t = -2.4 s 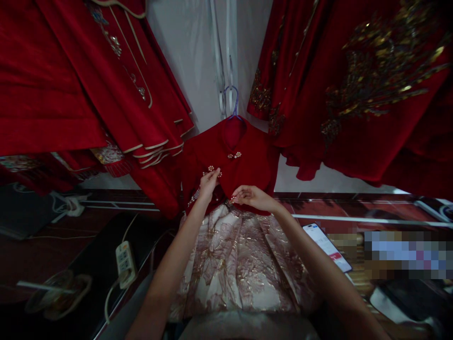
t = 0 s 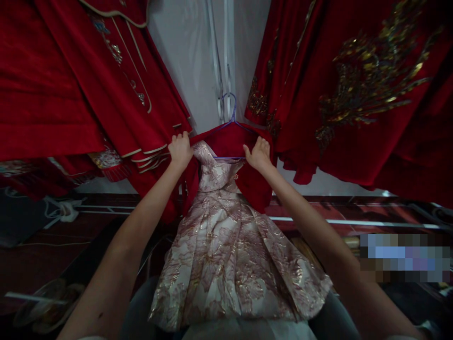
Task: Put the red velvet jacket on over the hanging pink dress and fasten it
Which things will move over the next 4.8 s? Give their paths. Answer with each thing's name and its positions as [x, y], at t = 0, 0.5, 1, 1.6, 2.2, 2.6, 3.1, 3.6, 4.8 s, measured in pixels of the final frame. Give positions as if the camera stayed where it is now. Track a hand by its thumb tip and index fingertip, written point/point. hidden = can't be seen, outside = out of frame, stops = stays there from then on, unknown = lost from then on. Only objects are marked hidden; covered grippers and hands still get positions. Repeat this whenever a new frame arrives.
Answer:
red velvet jacket: [228, 144] [225, 143] [235, 154] [191, 184] stops
pink brocade dress: [228, 238] [228, 238] [228, 238] [230, 236] [233, 245] [235, 244] [234, 243] [234, 243] [230, 238]
left hand: [192, 145]/[188, 134] [185, 146]/[186, 146] [187, 144]/[192, 149] [191, 138]/[190, 145] [216, 177]/[214, 180] [237, 168]/[236, 168] [232, 174]/[231, 172] [235, 176]/[233, 175] [185, 157]/[186, 160]
right hand: [244, 146]/[259, 138] [260, 137]/[266, 131] [257, 143]/[262, 150] [270, 145]/[273, 149] [280, 160]/[276, 166] unknown

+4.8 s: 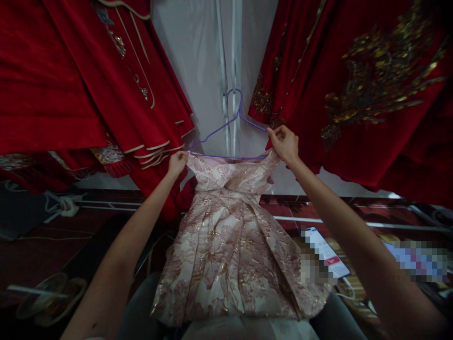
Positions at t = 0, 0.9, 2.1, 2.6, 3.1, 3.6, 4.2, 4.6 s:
red velvet jacket: [187, 195] [187, 195] [186, 197] [193, 188] [201, 176] [212, 161] [211, 165] [206, 163]
left hand: [188, 154]/[189, 157] [186, 152]/[187, 157] [206, 183]/[206, 180] unknown
right hand: [269, 129]/[272, 136] [270, 129]/[273, 135] [266, 124]/[265, 135] [265, 124]/[266, 135] [266, 124]/[266, 134] [265, 126]/[265, 132] [249, 144]/[254, 150] [231, 152]/[227, 158]

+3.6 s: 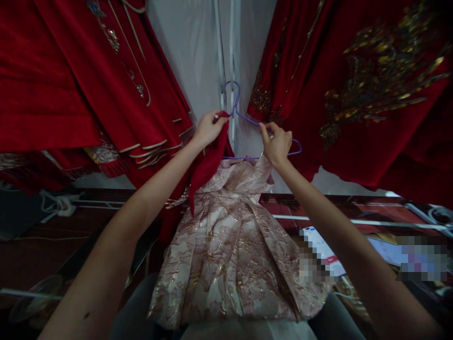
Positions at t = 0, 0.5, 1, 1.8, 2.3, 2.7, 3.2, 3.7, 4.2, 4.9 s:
red velvet jacket: [209, 161] [208, 164] [203, 163] [205, 159] [223, 149] [225, 148] [228, 146] stops
left hand: [221, 118]/[221, 120] [209, 139]/[206, 144] [201, 135]/[202, 138] [202, 137]/[202, 142] [206, 139]/[204, 146] [207, 140]/[205, 147] [210, 143]/[207, 149] [212, 146]/[212, 142] [212, 153]/[209, 147] [200, 149]/[200, 147]
right hand: [263, 125]/[263, 130] [247, 143]/[252, 149] [229, 151]/[225, 157] [235, 153]/[239, 150] [262, 135]/[259, 134] unknown

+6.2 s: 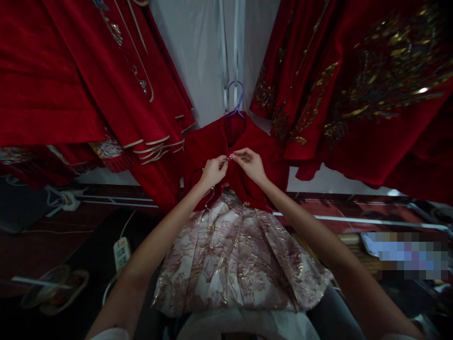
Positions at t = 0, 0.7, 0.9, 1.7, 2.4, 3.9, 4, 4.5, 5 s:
left hand: [228, 164]/[232, 163] [232, 161]/[235, 163] [233, 161]/[233, 166] [240, 158]/[238, 162] unknown
right hand: [233, 157]/[234, 155] [234, 158]/[236, 154] [235, 158]/[237, 153] [240, 156]/[240, 152] [244, 162]/[248, 162] [218, 169]/[218, 165] [218, 169]/[218, 165] [223, 167]/[221, 166] [232, 191]/[233, 186]

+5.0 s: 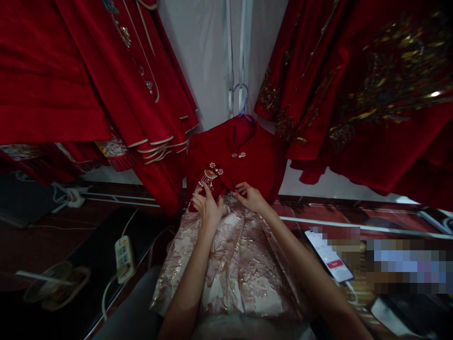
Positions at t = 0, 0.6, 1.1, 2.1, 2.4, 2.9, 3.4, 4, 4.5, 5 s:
left hand: [217, 195]/[206, 181] [224, 196]/[203, 185] [203, 195]/[200, 191] [212, 193]/[211, 191] [211, 191]/[210, 189] [213, 194]/[211, 191] [216, 197]/[212, 193] stops
right hand: [235, 193]/[236, 188] [235, 195]/[236, 191] [237, 202]/[239, 196] [229, 197]/[228, 192] [216, 190]/[217, 187] [217, 189]/[216, 187] [229, 196]/[228, 192] [222, 204]/[221, 196] stops

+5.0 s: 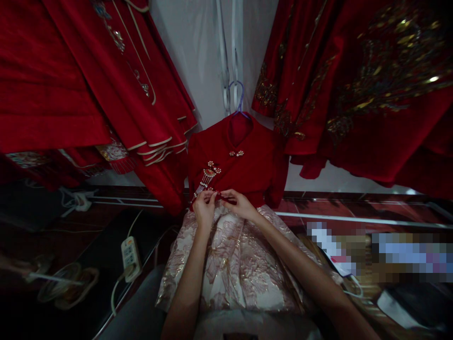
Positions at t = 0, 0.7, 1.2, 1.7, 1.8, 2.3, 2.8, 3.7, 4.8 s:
red velvet jacket: [236, 162] [237, 162] [237, 162] [238, 163] [238, 162] [239, 165] [238, 165] [237, 166] [235, 134]
left hand: [216, 193]/[214, 193] [217, 170]/[218, 170] [218, 167]/[219, 167] [233, 162]/[234, 161] [238, 159]/[238, 153] [241, 154]/[240, 151] [240, 152]/[244, 151] [236, 150]/[241, 141] [184, 137]/[184, 127]
right hand: [222, 203]/[221, 195] [236, 186]/[243, 187] [235, 187]/[242, 189] [235, 191]/[243, 191] [235, 192]/[243, 192] [235, 193]/[242, 193] [233, 193]/[241, 193] [240, 169]/[245, 173] [274, 134]/[278, 133]

